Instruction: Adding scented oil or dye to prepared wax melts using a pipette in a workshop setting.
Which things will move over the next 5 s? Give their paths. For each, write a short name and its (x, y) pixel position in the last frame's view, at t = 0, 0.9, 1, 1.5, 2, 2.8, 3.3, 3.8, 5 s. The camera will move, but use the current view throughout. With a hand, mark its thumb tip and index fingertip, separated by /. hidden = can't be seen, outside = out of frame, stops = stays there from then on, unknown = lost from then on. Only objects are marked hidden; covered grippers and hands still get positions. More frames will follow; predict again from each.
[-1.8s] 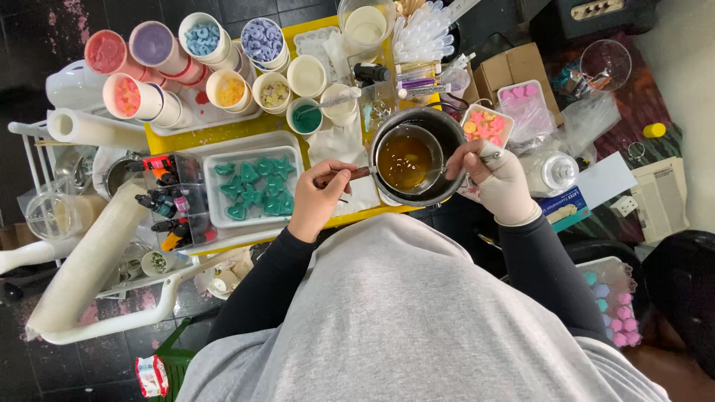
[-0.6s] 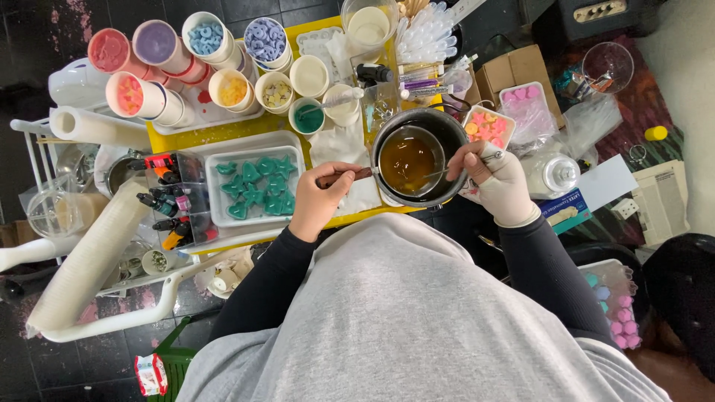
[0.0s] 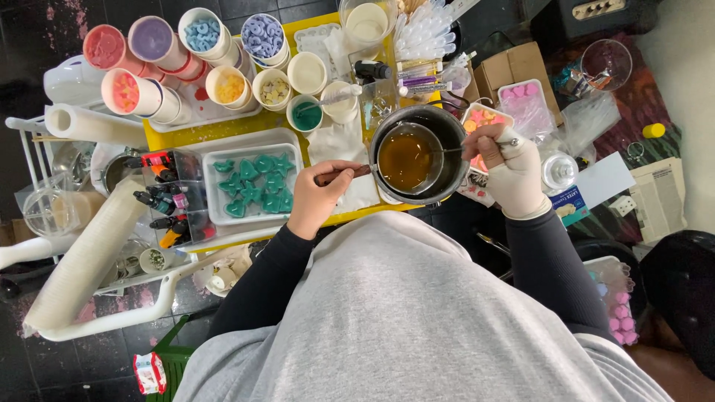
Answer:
long thin metal stirring spoon: (464, 150) (457, 144) (451, 158) (464, 157) (466, 144) (461, 144) (453, 155) (461, 161) (465, 153)
right hand: (477, 139)/(468, 142) (467, 140)/(458, 146) (459, 151)/(451, 158) (473, 142)/(462, 147) (480, 134)/(470, 139) (473, 137)/(463, 141) (462, 149)/(452, 155) (469, 148)/(458, 153) (478, 137)/(468, 143)

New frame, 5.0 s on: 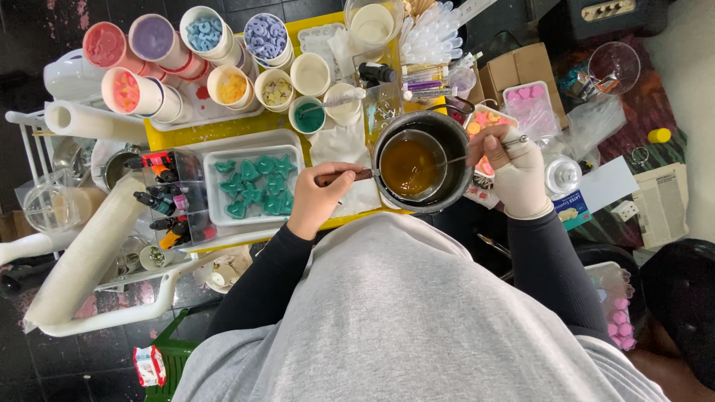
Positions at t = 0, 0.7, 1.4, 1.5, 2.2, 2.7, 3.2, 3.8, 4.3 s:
long thin metal stirring spoon: (470, 155) (460, 167) (460, 161) (467, 160) (469, 160) (473, 150) (464, 151) (476, 143) (490, 149)
right hand: (484, 139)/(474, 145) (467, 156)/(458, 162) (468, 152)/(458, 157) (475, 145)/(465, 152) (475, 146)/(467, 154) (485, 134)/(475, 141) (472, 143)/(463, 149) (486, 131)/(476, 137) (527, 151)/(508, 143)

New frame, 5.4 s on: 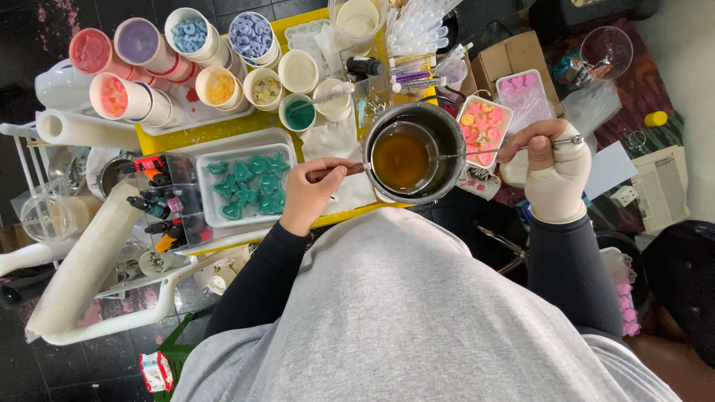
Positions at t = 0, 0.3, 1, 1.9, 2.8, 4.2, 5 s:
long thin metal stirring spoon: (509, 148) (516, 144) (541, 142) (516, 146) (504, 133) (457, 155) (456, 140)
right hand: (536, 139)/(524, 147) (571, 133)/(551, 134) (604, 122)/(578, 131) (548, 123)/(531, 136) (567, 117)/(542, 124) (462, 149)/(457, 152) (482, 118)/(474, 115)

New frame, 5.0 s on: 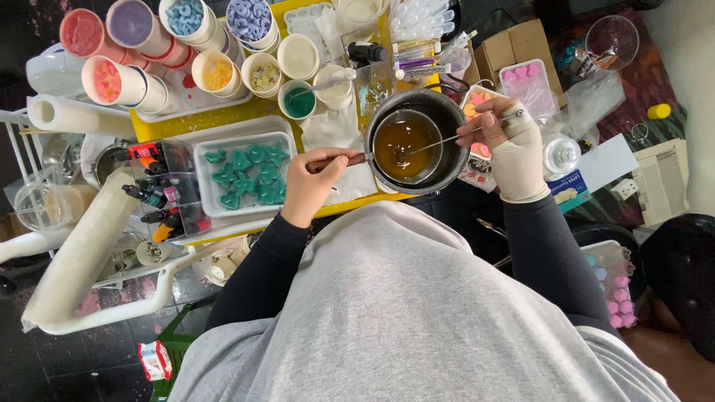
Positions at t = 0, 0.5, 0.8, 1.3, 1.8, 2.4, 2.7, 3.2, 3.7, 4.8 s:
long thin metal stirring spoon: (460, 135) (491, 132) (456, 140) (507, 126) (470, 135) (476, 142) (471, 138) (479, 144) (485, 129) (480, 154)
right hand: (487, 112)/(479, 109) (523, 105)/(519, 104) (487, 115)/(482, 112) (538, 102)/(541, 97) (496, 124)/(496, 113) (495, 132)/(496, 126) (499, 130)/(506, 120) (503, 136)/(514, 128) (506, 124)/(512, 118) (503, 150)/(508, 138)

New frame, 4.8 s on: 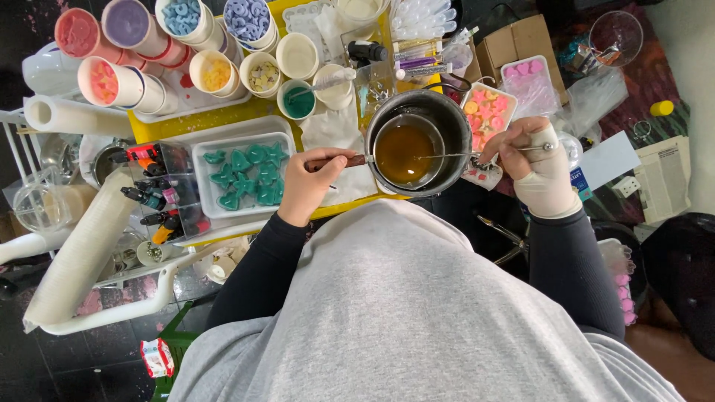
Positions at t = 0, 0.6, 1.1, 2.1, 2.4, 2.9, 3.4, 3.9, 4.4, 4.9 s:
long thin metal stirring spoon: (483, 153) (482, 136) (482, 143) (456, 132) (462, 128) (457, 146) (469, 137) (475, 162) (446, 176) (429, 172)
right hand: (506, 149)/(511, 137) (495, 131)/(495, 125) (509, 138)/(501, 138) (471, 125)/(462, 127) (479, 120)/(470, 122) (466, 133)/(459, 137) (488, 128)/(483, 133) (474, 164)/(477, 163) (440, 171)/(440, 174) (435, 183)/(429, 181)

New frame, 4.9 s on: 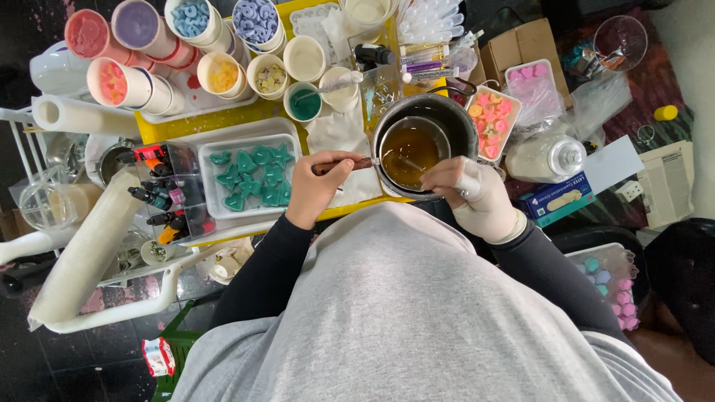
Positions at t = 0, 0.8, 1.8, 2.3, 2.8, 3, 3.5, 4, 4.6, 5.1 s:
small steel melting pot with wooden handle: (414, 154) (414, 157) (403, 149) (403, 150) (410, 142) (408, 141) (405, 138) (374, 136) (316, 141) (318, 150)
long thin metal stirring spoon: (430, 174) (452, 190) (482, 162) (503, 178) (493, 144) (513, 134) (515, 123) (476, 127) (361, 162) (323, 189)
left hand: (350, 163)/(359, 160) (349, 164)/(361, 159) (340, 160)/(346, 152) (339, 159)/(345, 153) (348, 158)/(352, 152) (350, 160)/(354, 156) (359, 168)/(350, 175) (325, 188)/(326, 197) (290, 196)/(288, 206) (303, 199)/(298, 209)
right hand: (436, 185)/(430, 183) (450, 190)/(453, 194) (526, 166)/(510, 151) (543, 186)/(532, 182) (545, 129)/(525, 129) (568, 113)/(547, 120) (583, 116)/(557, 118) (550, 125)/(516, 125) (386, 175)/(376, 174) (333, 213)/(324, 209)

